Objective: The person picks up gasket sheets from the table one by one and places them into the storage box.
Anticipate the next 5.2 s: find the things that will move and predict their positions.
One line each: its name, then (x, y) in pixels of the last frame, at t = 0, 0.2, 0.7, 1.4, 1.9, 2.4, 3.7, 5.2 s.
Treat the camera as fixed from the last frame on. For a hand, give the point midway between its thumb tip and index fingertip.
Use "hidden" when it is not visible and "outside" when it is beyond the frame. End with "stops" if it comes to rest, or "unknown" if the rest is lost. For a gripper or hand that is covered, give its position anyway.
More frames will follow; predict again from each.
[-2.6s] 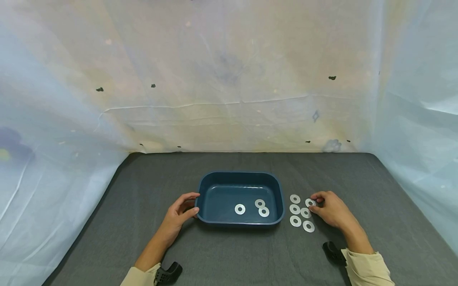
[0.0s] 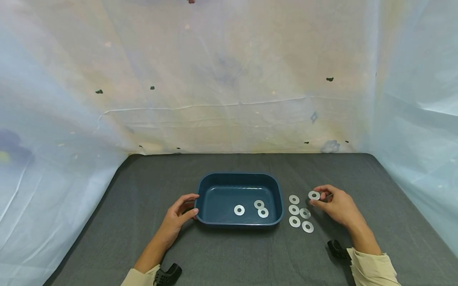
silver metal washer: (314, 195) (314, 195) (312, 193) (311, 191) (311, 190) (311, 190) (305, 189) (298, 191)
right hand: (311, 197) (310, 196) (309, 195) (307, 192) (307, 192) (307, 192) (301, 190) (294, 193)

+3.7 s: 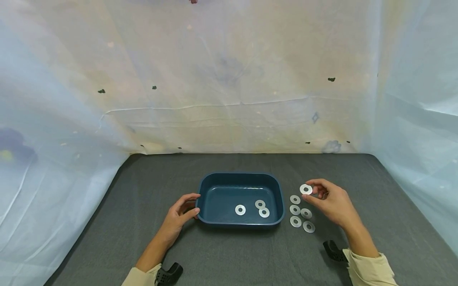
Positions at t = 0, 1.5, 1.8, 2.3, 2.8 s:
silver metal washer: (306, 189) (299, 191) (297, 191) (292, 193) (285, 197)
right hand: (302, 191) (295, 193) (294, 193) (289, 197) (281, 200)

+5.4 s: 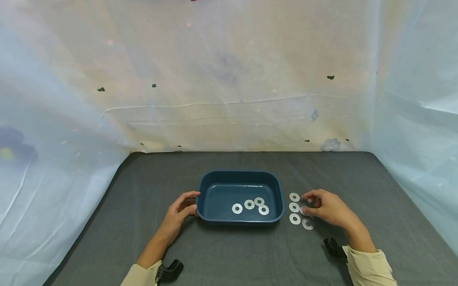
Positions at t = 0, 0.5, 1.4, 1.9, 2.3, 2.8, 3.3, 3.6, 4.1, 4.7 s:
silver metal washer: (305, 211) (304, 210) (306, 207) (306, 205) (306, 205) (306, 205) (306, 201) (306, 199) (307, 198) (308, 195)
right hand: (300, 207) (300, 209) (304, 210) (301, 208) (301, 208) (302, 208) (303, 204) (303, 202) (304, 199) (304, 196)

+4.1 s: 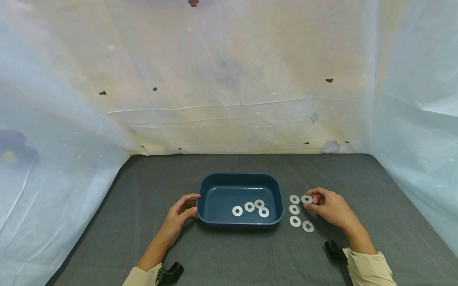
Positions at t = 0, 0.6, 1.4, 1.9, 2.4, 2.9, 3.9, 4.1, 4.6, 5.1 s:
silver metal washer: (307, 199) (307, 196) (306, 193) (304, 191) (299, 188) (289, 187) (284, 192) (281, 193) (279, 196) (273, 201)
right hand: (304, 201) (304, 198) (303, 194) (300, 192) (295, 189) (286, 190) (280, 195) (279, 196) (275, 198) (275, 198)

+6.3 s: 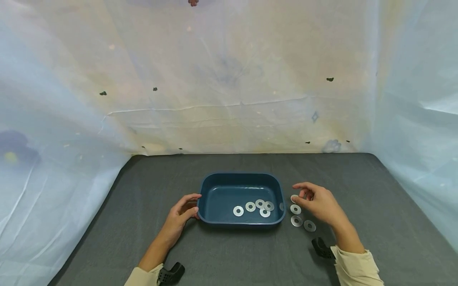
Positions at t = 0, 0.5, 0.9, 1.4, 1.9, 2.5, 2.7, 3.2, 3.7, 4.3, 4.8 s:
silver metal washer: (310, 226) (310, 226) (310, 226) (309, 224) (310, 223) (310, 222) (310, 223) (310, 223) (310, 221) (310, 216) (311, 209)
right hand: (291, 194) (296, 206) (301, 221) (305, 228) (307, 228) (305, 224) (305, 225) (306, 226) (307, 225) (307, 219) (308, 212)

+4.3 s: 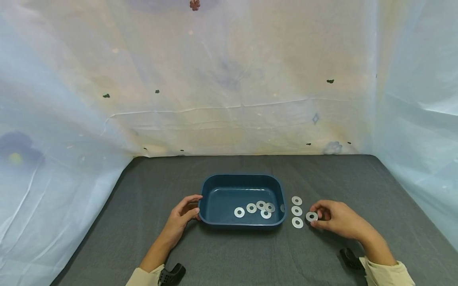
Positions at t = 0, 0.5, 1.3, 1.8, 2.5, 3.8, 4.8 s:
silver metal washer: (311, 217) (312, 210) (314, 204) (312, 204) (302, 197) (280, 191) (276, 194)
right hand: (308, 220) (309, 213) (311, 207) (309, 207) (299, 201) (277, 194) (274, 198)

